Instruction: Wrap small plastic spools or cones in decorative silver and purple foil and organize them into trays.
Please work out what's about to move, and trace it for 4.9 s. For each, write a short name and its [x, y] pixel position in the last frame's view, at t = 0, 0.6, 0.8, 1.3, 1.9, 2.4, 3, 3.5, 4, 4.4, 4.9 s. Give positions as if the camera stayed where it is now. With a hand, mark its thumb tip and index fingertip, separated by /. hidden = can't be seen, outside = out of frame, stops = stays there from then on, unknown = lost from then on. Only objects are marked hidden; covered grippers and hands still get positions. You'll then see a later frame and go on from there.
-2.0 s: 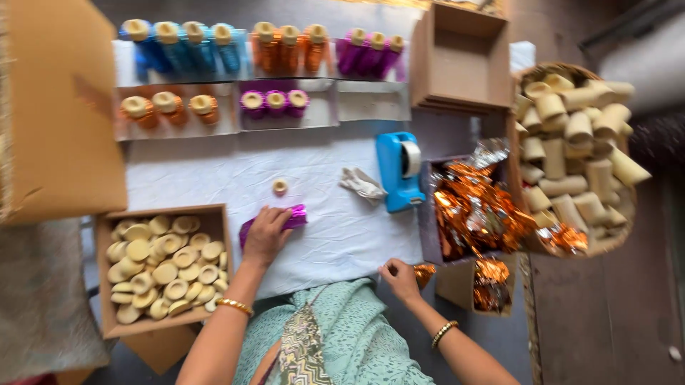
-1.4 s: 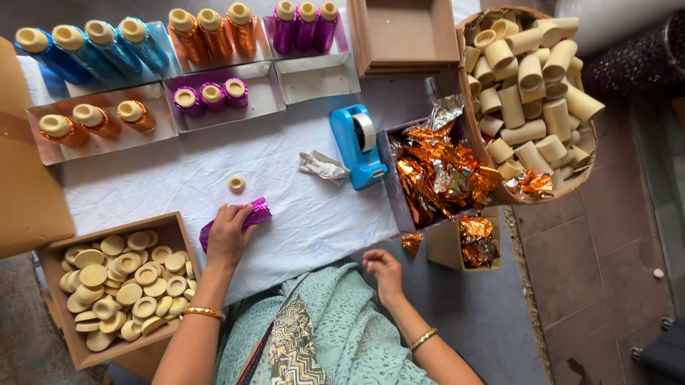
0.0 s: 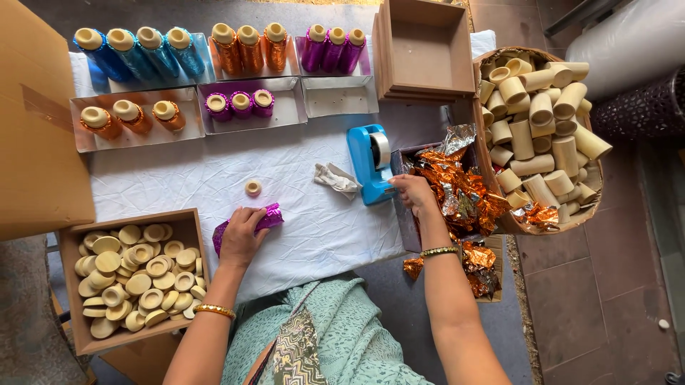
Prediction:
right hand: [392, 180]/[390, 181] [392, 186]/[402, 177] [393, 195]/[403, 188] [386, 199]/[401, 190] [391, 201]/[389, 199] [387, 192]/[387, 196] [283, 220]/[286, 217] [276, 216]/[276, 213] [272, 212]/[271, 208] [280, 213]/[276, 208] [278, 213]/[277, 210]

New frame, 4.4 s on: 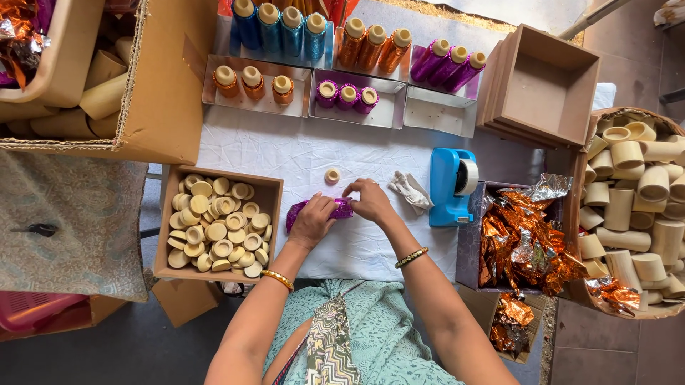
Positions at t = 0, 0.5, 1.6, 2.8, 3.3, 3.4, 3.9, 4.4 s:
purple foil-wrapped spool: [321, 211] [322, 211] [320, 210] [322, 209] [336, 205] [341, 205] [348, 202] [347, 200]
left hand: [335, 222]/[336, 205] [334, 222]/[335, 204] [334, 221]/[339, 198] [334, 216]/[333, 195] [329, 210]/[332, 198] [332, 205]/[335, 200] [348, 197]/[342, 191] [341, 207]/[347, 193]
right hand: [348, 203]/[346, 197] [346, 203]/[346, 200] [363, 200]/[354, 181] [342, 221]/[335, 196] [343, 216]/[342, 191] [344, 217]/[341, 192] [353, 215]/[354, 188] [364, 213]/[352, 195]

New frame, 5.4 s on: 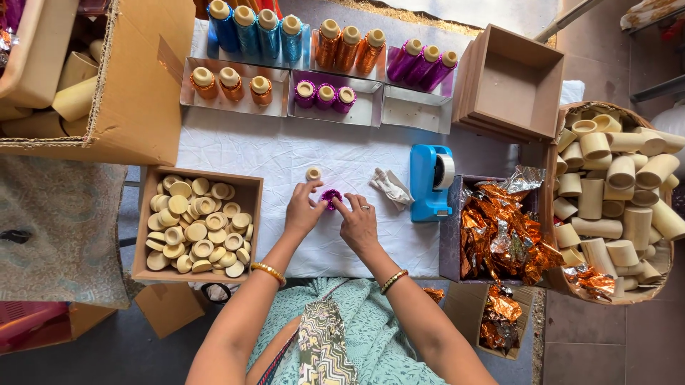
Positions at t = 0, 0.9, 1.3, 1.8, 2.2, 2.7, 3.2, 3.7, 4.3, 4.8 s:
purple foil-wrapped spool: [331, 200] [332, 201] [334, 197] [334, 191] [338, 181] stops
small cream ring cap: [314, 173] [314, 173] [314, 173] [314, 173] [316, 180] [319, 188] [332, 202] [343, 179] stops
left hand: [323, 201]/[320, 185] [330, 201]/[332, 189] [331, 198]/[330, 189] [312, 188]/[312, 181] [311, 189]/[320, 179] [317, 184]/[320, 180] [332, 201]/[334, 193] [330, 193]/[329, 183] [339, 187]/[341, 176] [333, 185]/[332, 172]
right hand: [348, 221]/[334, 198] [333, 206]/[337, 194] [334, 199]/[338, 188] [327, 205]/[336, 176] [338, 192]/[340, 164] [343, 206]/[349, 184] [332, 212]/[336, 195] [340, 188]/[349, 169] stops

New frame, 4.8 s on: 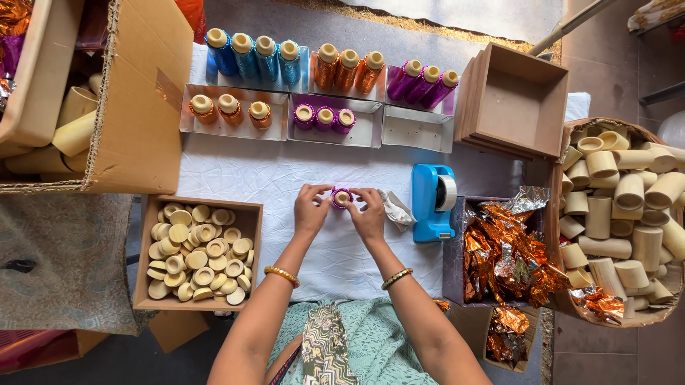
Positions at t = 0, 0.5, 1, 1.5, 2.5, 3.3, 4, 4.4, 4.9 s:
purple foil-wrapped spool: [340, 199] [354, 168] [369, 120] stops
small cream ring cap: [341, 198] [358, 167] [371, 118] hidden hidden [370, 117] hidden hidden [370, 114]
left hand: [334, 200]/[333, 188] [320, 226]/[313, 194] [323, 227]/[316, 194] stops
right hand: [345, 202]/[350, 189] [352, 179]/[358, 155] [366, 131]/[369, 106] [348, 123]/[352, 101] [349, 115]/[345, 113] [373, 117]/[370, 110] [346, 111]/[342, 111] [349, 115]/[343, 115] [354, 132]/[343, 112]

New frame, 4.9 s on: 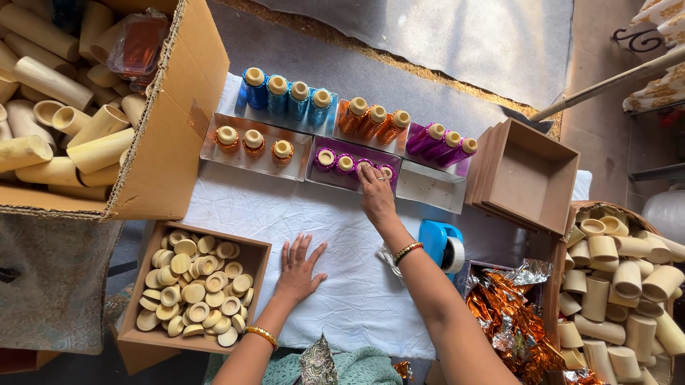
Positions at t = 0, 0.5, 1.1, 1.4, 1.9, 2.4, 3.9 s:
right hand: [367, 187]/[359, 167] [366, 183]/[358, 168] [318, 205]/[323, 158] [328, 200]/[343, 158] [344, 206]/[362, 165] [304, 198]/[321, 155] [353, 199]/[360, 170]

